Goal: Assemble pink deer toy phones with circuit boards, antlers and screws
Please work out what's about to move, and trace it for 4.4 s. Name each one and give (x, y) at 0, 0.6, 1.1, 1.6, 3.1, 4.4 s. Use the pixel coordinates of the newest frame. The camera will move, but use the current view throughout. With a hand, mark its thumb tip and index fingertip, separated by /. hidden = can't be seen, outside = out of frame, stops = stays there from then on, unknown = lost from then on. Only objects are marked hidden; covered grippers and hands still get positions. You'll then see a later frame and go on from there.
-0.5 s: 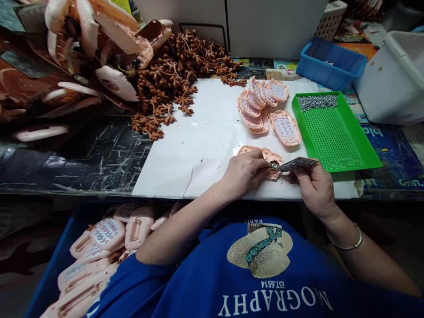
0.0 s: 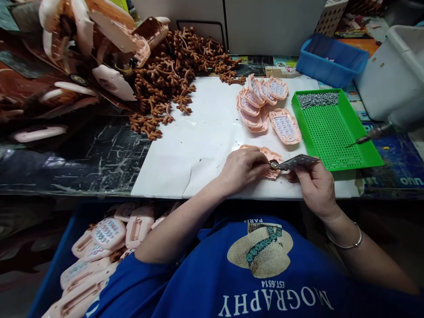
pink phone back shell: (263, 160) (263, 160) (264, 158) (263, 157) (262, 159) (254, 173)
green circuit board: (298, 162) (300, 162) (298, 168) (291, 180) (277, 153) (256, 171)
left hand: (270, 165)/(269, 166) (268, 165)/(273, 161) (271, 170)/(269, 171) (270, 168)/(270, 169) (267, 170)/(271, 171) (248, 185)/(246, 152)
right hand: (295, 167)/(294, 166) (298, 168)/(297, 166) (295, 172)/(290, 168) (294, 181)/(287, 176) (281, 155)/(278, 150) (262, 181)/(254, 163)

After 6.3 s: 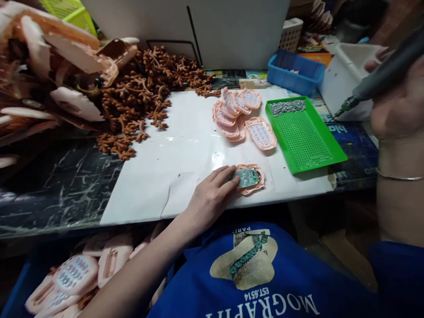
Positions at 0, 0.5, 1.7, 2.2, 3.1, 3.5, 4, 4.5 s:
pink phone back shell: (248, 179) (257, 180) (263, 180) (263, 181) (258, 179) stops
green circuit board: (246, 178) (258, 177) (263, 179) (262, 178) (259, 177) (259, 177) (259, 176) (256, 180)
gray electric screwdriver: (388, 75) outside (327, 112) (315, 117) outside outside outside (333, 146)
left hand: (237, 189)/(240, 181) (248, 187)/(253, 179) (251, 193)/(262, 184) (252, 192)/(263, 183) (245, 186)/(260, 178) (247, 185)/(259, 179) (251, 187)/(261, 180) (244, 176)/(246, 164)
right hand: (377, 72)/(347, 63) (356, 112)/(368, 97) (297, 133)/(308, 106) (284, 136)/(293, 114) (355, 108)/(372, 95) (350, 115)/(365, 106) (350, 116)/(367, 106) (308, 136)/(323, 104)

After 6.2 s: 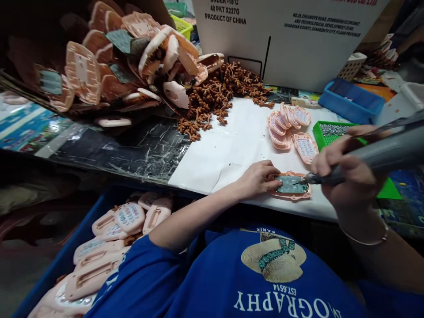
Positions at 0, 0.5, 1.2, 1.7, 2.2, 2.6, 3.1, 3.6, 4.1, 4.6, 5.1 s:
pink phone back shell: (290, 185) (270, 172) (270, 172) (270, 172) (274, 171) (273, 174) (273, 177) (273, 182) (273, 182) (264, 164) (301, 156)
green circuit board: (290, 184) (271, 170) (271, 170) (271, 170) (275, 168) (274, 174) (275, 176) (274, 181) (274, 181) (262, 163) hidden
gray electric screwdriver: (381, 157) (390, 143) (403, 122) stops
brown antler piece: hidden hidden (294, 159) (298, 170) (302, 165) (293, 168) (290, 172) (291, 181) (290, 181) (282, 146) (298, 134)
left hand: (280, 182)/(280, 177) (228, 122)/(223, 118) (285, 177)/(287, 150) (291, 173)/(290, 160) (291, 175)/(292, 153) (279, 181)/(282, 166) (278, 183)/(280, 168) (277, 186)/(279, 172) (276, 187)/(279, 174) (275, 169)/(269, 144) (292, 155)/(295, 138)

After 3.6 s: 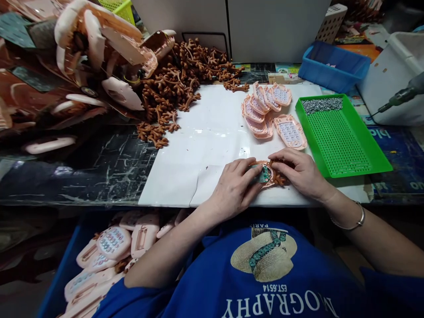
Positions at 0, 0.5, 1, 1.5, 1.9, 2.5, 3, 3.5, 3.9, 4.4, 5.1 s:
pink phone back shell: (262, 175) (263, 175) (248, 159) (286, 143) (288, 127) (287, 129) (287, 158) (274, 162) (278, 176) (277, 183) (268, 166)
green circuit board: (262, 175) (262, 175) (245, 159) hidden hidden hidden hidden hidden hidden hidden hidden
brown antler piece: (278, 175) (277, 175) (259, 140) (276, 121) (274, 125) (272, 132) (269, 138) (264, 152) (275, 164) (282, 159) (255, 154)
pink keypad front shell: (290, 132) (290, 132) (290, 132) (287, 133) (285, 134) (285, 136) (280, 166) (275, 171) (280, 185) (285, 187) (273, 174)
left hand: (262, 185)/(263, 168) (262, 185)/(263, 170) (255, 168)/(244, 139) (271, 149)/(274, 127) (261, 145)/(270, 135) (263, 146)/(265, 136) (280, 170)/(276, 140) (275, 176)/(277, 154) (280, 189)/(282, 169) (281, 175)/(284, 164) (280, 162)/(265, 151)
right hand: (273, 162)/(268, 160) (269, 163)/(265, 163) (280, 170)/(283, 150) (278, 154)/(286, 119) (280, 129)/(289, 116) (282, 134)/(289, 119) (282, 173)/(282, 137) (274, 183)/(281, 149) (286, 178)/(289, 175) (295, 170)/(288, 169) (269, 188)/(285, 151)

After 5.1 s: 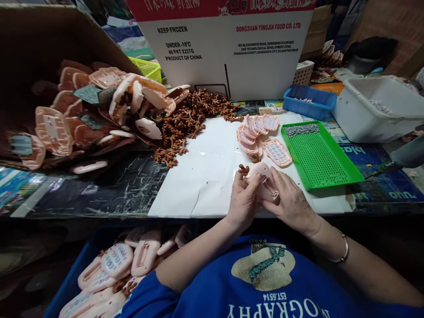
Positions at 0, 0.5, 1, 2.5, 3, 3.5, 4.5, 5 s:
pink phone back shell: (262, 181) (265, 206) (260, 233) (256, 205) (278, 216) (291, 195) stops
gray electric screwdriver: (409, 154) (409, 154) (409, 154) (409, 154) (390, 85) (397, 147) (387, 147) (375, 146)
brown antler piece: (245, 170) (263, 188) (260, 213) (261, 190) (290, 191) (295, 173) (293, 169) (293, 169)
pink keypad front shell: (261, 185) (265, 204) (260, 230) (256, 203) hidden hidden hidden hidden
left hand: (262, 174)/(253, 167) (264, 207)/(270, 191) (259, 226)/(267, 217) (263, 209)/(262, 198) (283, 212)/(291, 206) (301, 187)/(297, 181) (301, 181)/(294, 177) (301, 180)/(294, 177)
right hand: (259, 199)/(269, 166) (273, 203)/(266, 189) (266, 223)/(267, 224) unknown

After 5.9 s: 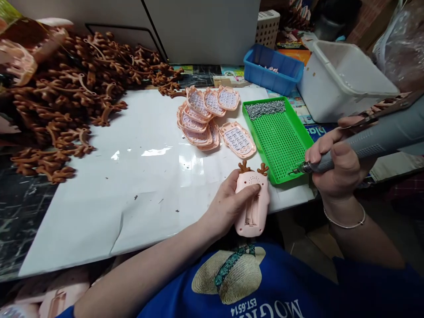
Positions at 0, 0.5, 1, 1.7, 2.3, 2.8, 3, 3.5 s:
pink phone back shell: (252, 204) (252, 203) (253, 206) (252, 207) (247, 239) (235, 192) (234, 186) (233, 188)
gray electric screwdriver: (374, 140) (380, 139) hidden (397, 131) (413, 119) (406, 123) (403, 136) hidden
brown antler piece: (253, 168) (253, 168) (253, 171) (247, 169) (259, 200) (227, 158) (222, 156) (218, 158)
left hand: (262, 184)/(254, 177) (259, 187)/(254, 178) (260, 189)/(255, 182) (257, 190)/(255, 182) (258, 241)/(262, 225) (245, 201)/(248, 179) (244, 191)/(243, 169) (243, 191)/(241, 171)
right hand: (334, 142)/(345, 122) (328, 146)/(344, 124) (299, 169)/(315, 115) unknown

